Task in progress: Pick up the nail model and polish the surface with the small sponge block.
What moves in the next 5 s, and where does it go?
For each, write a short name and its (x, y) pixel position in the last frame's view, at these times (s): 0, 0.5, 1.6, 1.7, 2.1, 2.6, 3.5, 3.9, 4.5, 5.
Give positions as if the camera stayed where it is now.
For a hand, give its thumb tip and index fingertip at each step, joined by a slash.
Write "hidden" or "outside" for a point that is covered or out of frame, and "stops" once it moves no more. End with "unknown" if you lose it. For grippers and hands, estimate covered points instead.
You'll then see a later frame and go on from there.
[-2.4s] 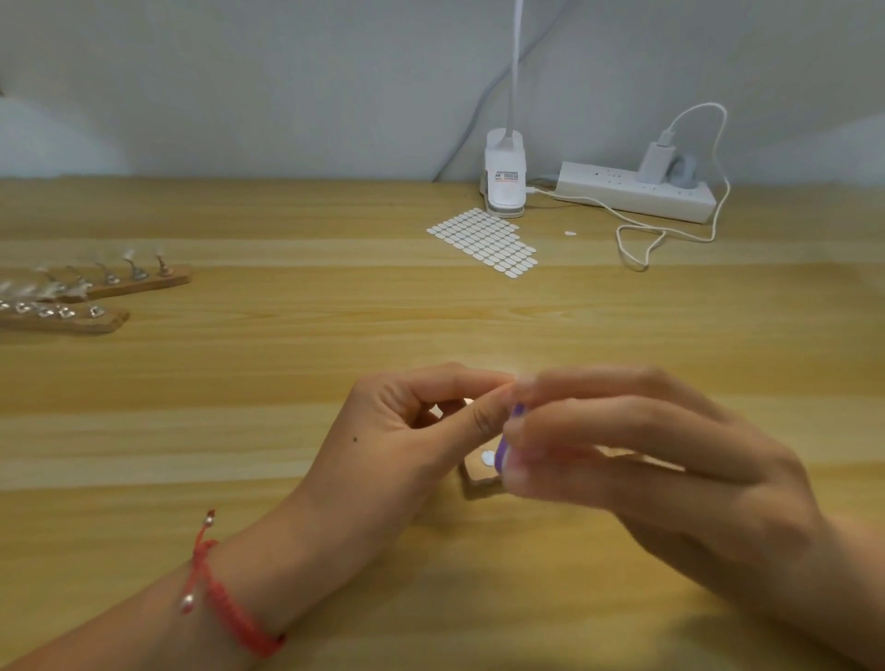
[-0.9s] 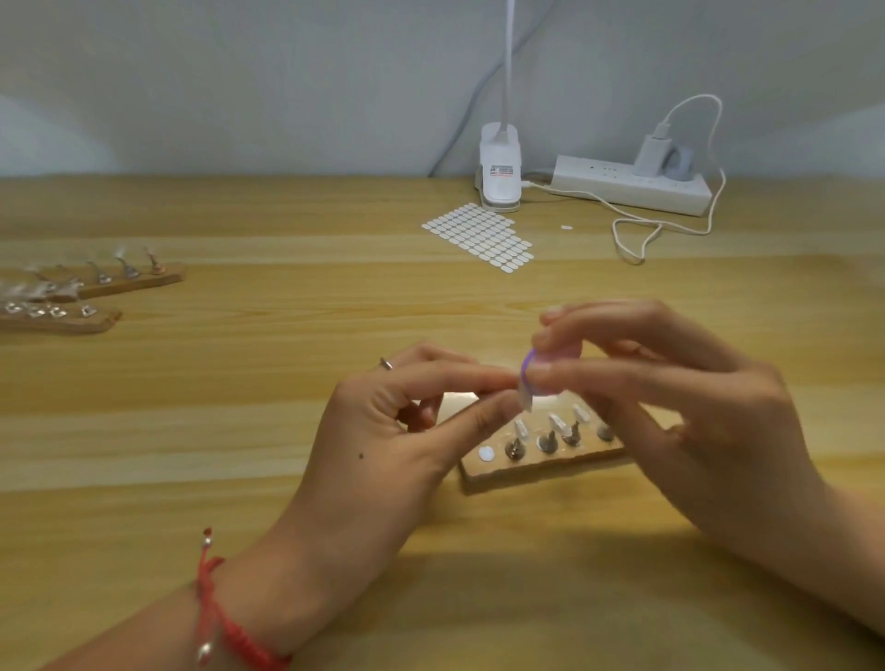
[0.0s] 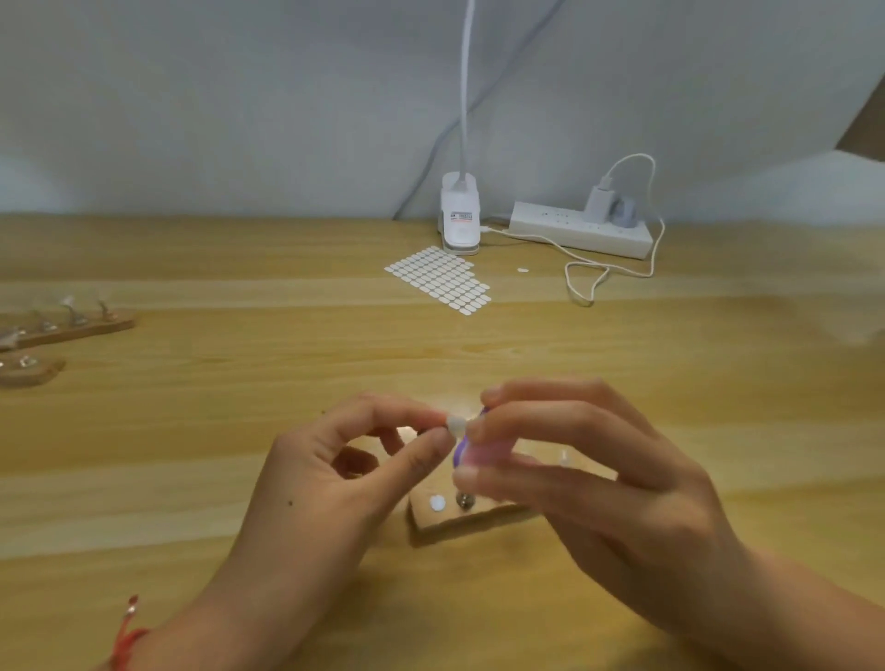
pink and purple sponge block: (481, 444) (495, 422) (562, 351) (562, 352) (554, 360) (521, 409) (462, 476) (461, 475) (465, 465) (476, 427)
nail model on metal stand: (455, 426) (460, 424) (430, 499) (412, 504) (403, 513) stops
nail model on metal stand: (465, 498) (465, 498) (465, 498) (465, 498) (449, 508) (456, 445) hidden hidden hidden hidden
wooden nail holder base: (494, 498) (494, 498) (500, 499) (483, 503) (468, 510) stops
left hand: (451, 459)/(455, 422) (477, 454)/(464, 421) (452, 531)/(426, 466) (436, 524)/(430, 466) (461, 511)/(456, 509) (457, 449)/(466, 430) (454, 445)/(468, 432) (461, 440)/(474, 420) stops
right hand: (515, 437)/(467, 440) (517, 417)/(471, 425) (565, 364)/(560, 328) (565, 368)/(556, 331) (558, 374)/(550, 338) (537, 421)/(518, 366) (496, 448)/(452, 433) (496, 448)/(452, 441) (501, 440)/(460, 426) (496, 444)/(456, 423)

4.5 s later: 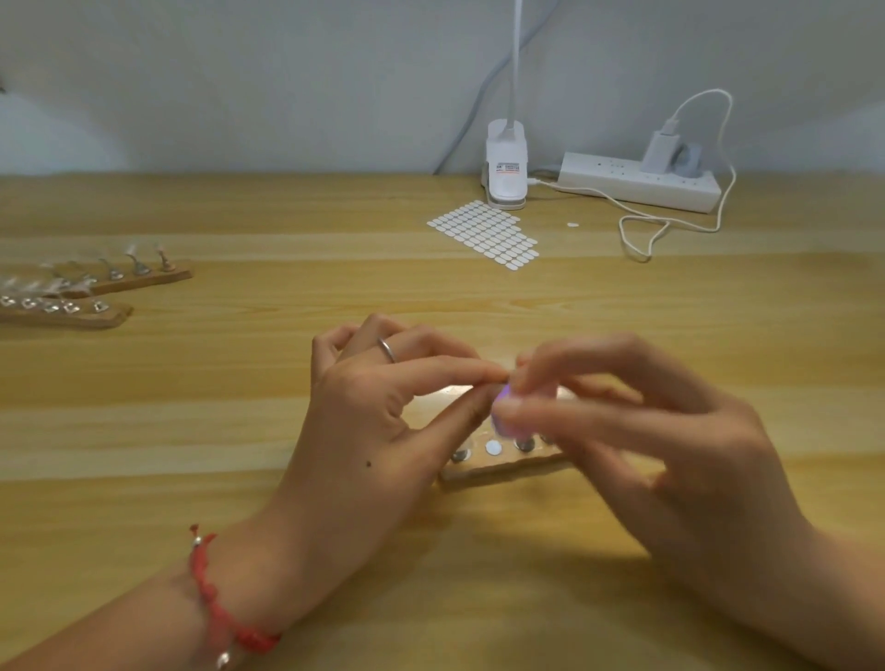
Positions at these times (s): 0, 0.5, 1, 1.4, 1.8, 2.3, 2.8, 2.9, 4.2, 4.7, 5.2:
pink and purple sponge block: (520, 410) (533, 372) (554, 372) (542, 359) (556, 354) (505, 420) (553, 350) (558, 350) (512, 414) (548, 357) (525, 389)
nail model on metal stand: hidden hidden (513, 363) (514, 362) (514, 375) (515, 376) (517, 377) (517, 382) hidden (516, 385) hidden
left hand: (520, 383)/(530, 369) (521, 388)/(531, 369) (511, 374)/(531, 370) (508, 376)/(533, 394) (511, 381)/(544, 414) (505, 382)/(531, 398) (512, 387)/(550, 396) (515, 391)/(553, 398) (509, 387)/(555, 392) (529, 400)/(552, 407) (503, 382)/(540, 381)
right hand: (558, 388)/(517, 369) (553, 390)/(512, 366) (571, 376)/(548, 326) (576, 364)/(522, 362) (587, 361)/(544, 344) (553, 394)/(505, 392) (567, 367)/(538, 347) (574, 359)/(546, 338) (547, 396)/(507, 395) (563, 373)/(523, 359) (550, 379)/(525, 360)

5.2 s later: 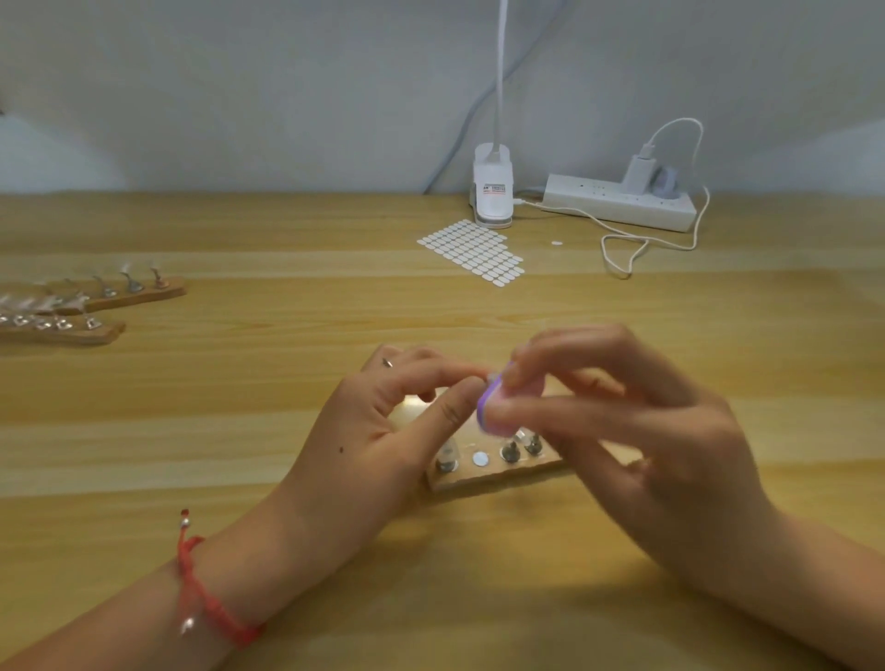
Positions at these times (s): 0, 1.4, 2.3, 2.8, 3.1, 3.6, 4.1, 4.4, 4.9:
pink and purple sponge block: (507, 401) (541, 344) (526, 378) (535, 385) (520, 407) (515, 403) (526, 377) (524, 383) (533, 371)
nail model on metal stand: hidden (490, 374) (496, 372) (496, 371) (497, 394) (494, 383) (494, 386) (493, 388) (501, 386)
left hand: (487, 395)/(522, 394) (493, 387)/(509, 372) (510, 398)/(511, 366) (512, 410)/(509, 382) (494, 405)/(512, 420) (496, 406)/(505, 400) (519, 407)/(519, 389) (486, 397)/(510, 400) (512, 397)/(509, 415)
right hand: (532, 392)/(507, 374) (547, 360)/(533, 326) (558, 386)/(522, 362) (558, 385)/(521, 368) (554, 399)/(519, 370) (538, 400)/(502, 380) (547, 382)/(510, 367) (552, 380)/(506, 368) (559, 375)/(523, 359)

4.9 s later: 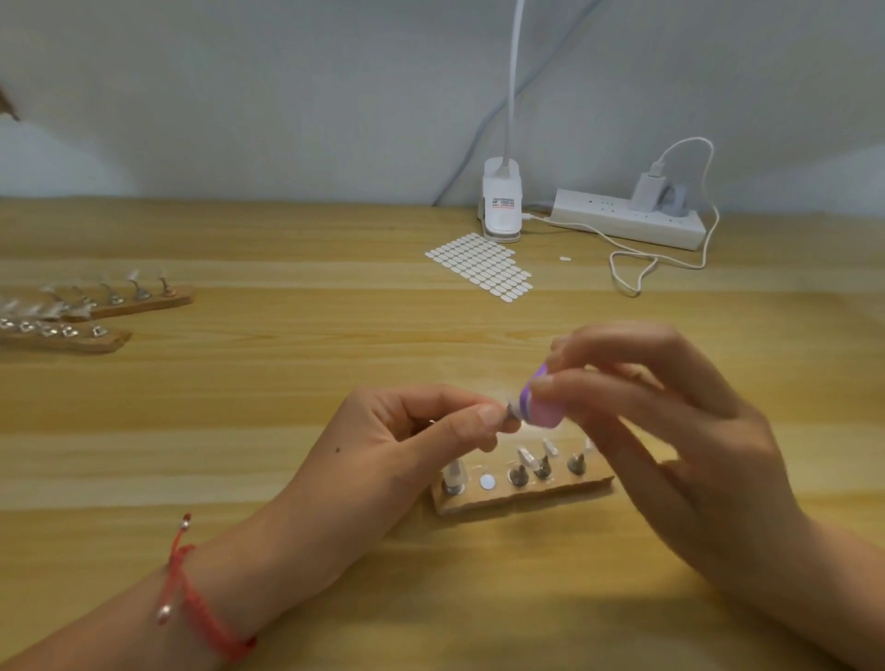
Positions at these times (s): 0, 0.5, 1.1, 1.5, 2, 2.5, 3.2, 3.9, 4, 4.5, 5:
pink and purple sponge block: (545, 396) (547, 395) (506, 457) (535, 405) (535, 405) (534, 402) (535, 400) (515, 446) (535, 406) (541, 404) (546, 390)
left hand: (524, 422)/(521, 441) (511, 430)/(515, 446) (509, 431)/(516, 442) (500, 426)/(510, 434) (515, 414)/(520, 423) (494, 410)/(519, 423) (503, 414)/(521, 435) (498, 412)/(518, 433) (494, 409)/(514, 431) (493, 405)/(507, 427) (495, 403)/(509, 425)
right hand: (571, 399)/(535, 384) (574, 401)/(538, 374) (551, 430)/(505, 414) (567, 403)/(529, 386) (563, 406)/(531, 386) (553, 405)/(525, 389) (561, 401)/(533, 384) (550, 431)/(508, 428) (557, 412)/(530, 393) (565, 410)/(537, 393) (566, 401)/(541, 382)

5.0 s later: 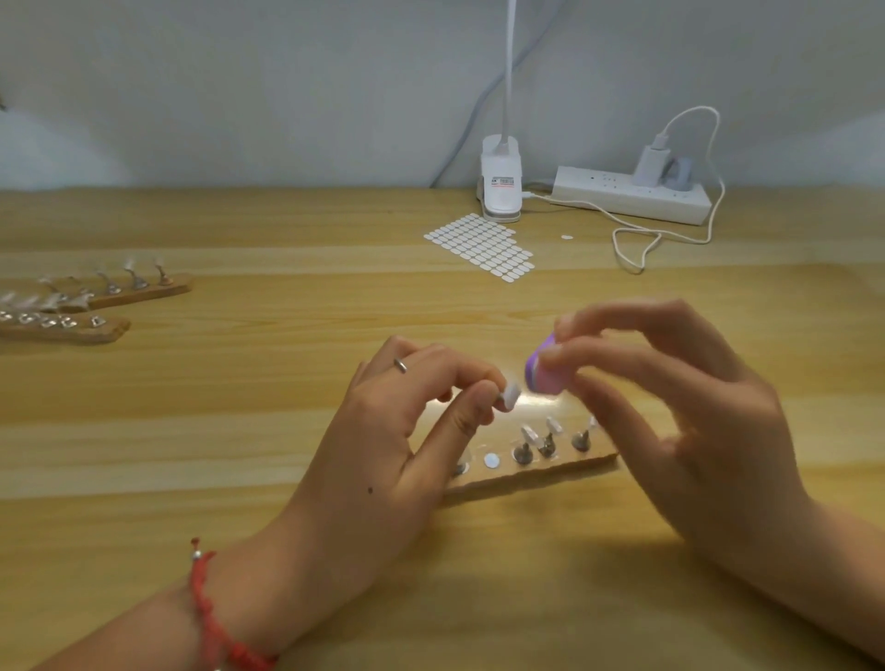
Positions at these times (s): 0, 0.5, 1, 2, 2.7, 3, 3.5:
pink and purple sponge block: (549, 365) (549, 363) (541, 369) (550, 359) (517, 415) (538, 373) (524, 395)
nail model on metal stand: (509, 397) (507, 387) (498, 364) (499, 368) (519, 379) (514, 373) (491, 416)
left hand: (497, 379)/(512, 402) (495, 381)/(505, 395) (487, 372)/(503, 360) (506, 381)/(503, 365) (523, 399)/(532, 356) (507, 394)/(533, 355) (519, 391)/(524, 364)
right hand: (569, 377)/(544, 357) (568, 368)/(547, 345) (564, 369)/(530, 358) (564, 373)/(557, 329) (549, 400)/(517, 392) (555, 382)/(527, 364) (557, 394)/(513, 389)

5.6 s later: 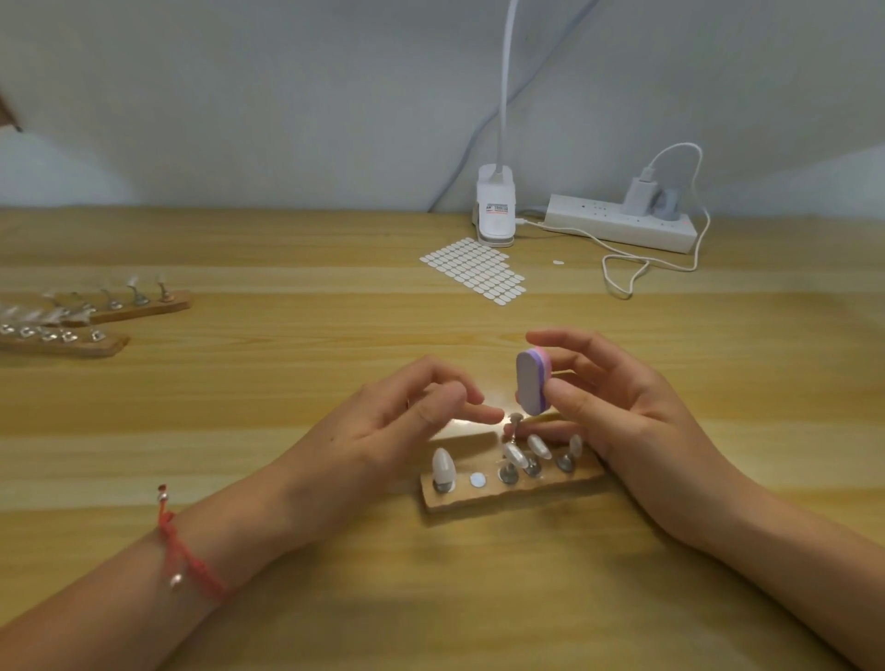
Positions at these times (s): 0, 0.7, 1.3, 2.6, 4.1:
pink and purple sponge block: (534, 380) (553, 363) (562, 367) (518, 398) (577, 342)
nail model on metal stand: (513, 426) (513, 426) (498, 396) (492, 392) (484, 466)
left hand: (499, 370)/(493, 416) (471, 417)/(492, 412) (515, 418)/(516, 409) (483, 422)/(489, 408) (505, 480)/(475, 427)
right hand: (552, 390)/(521, 342) (570, 374)/(543, 334) (573, 375)/(552, 338) (551, 393)/(503, 376) (590, 357)/(569, 314)

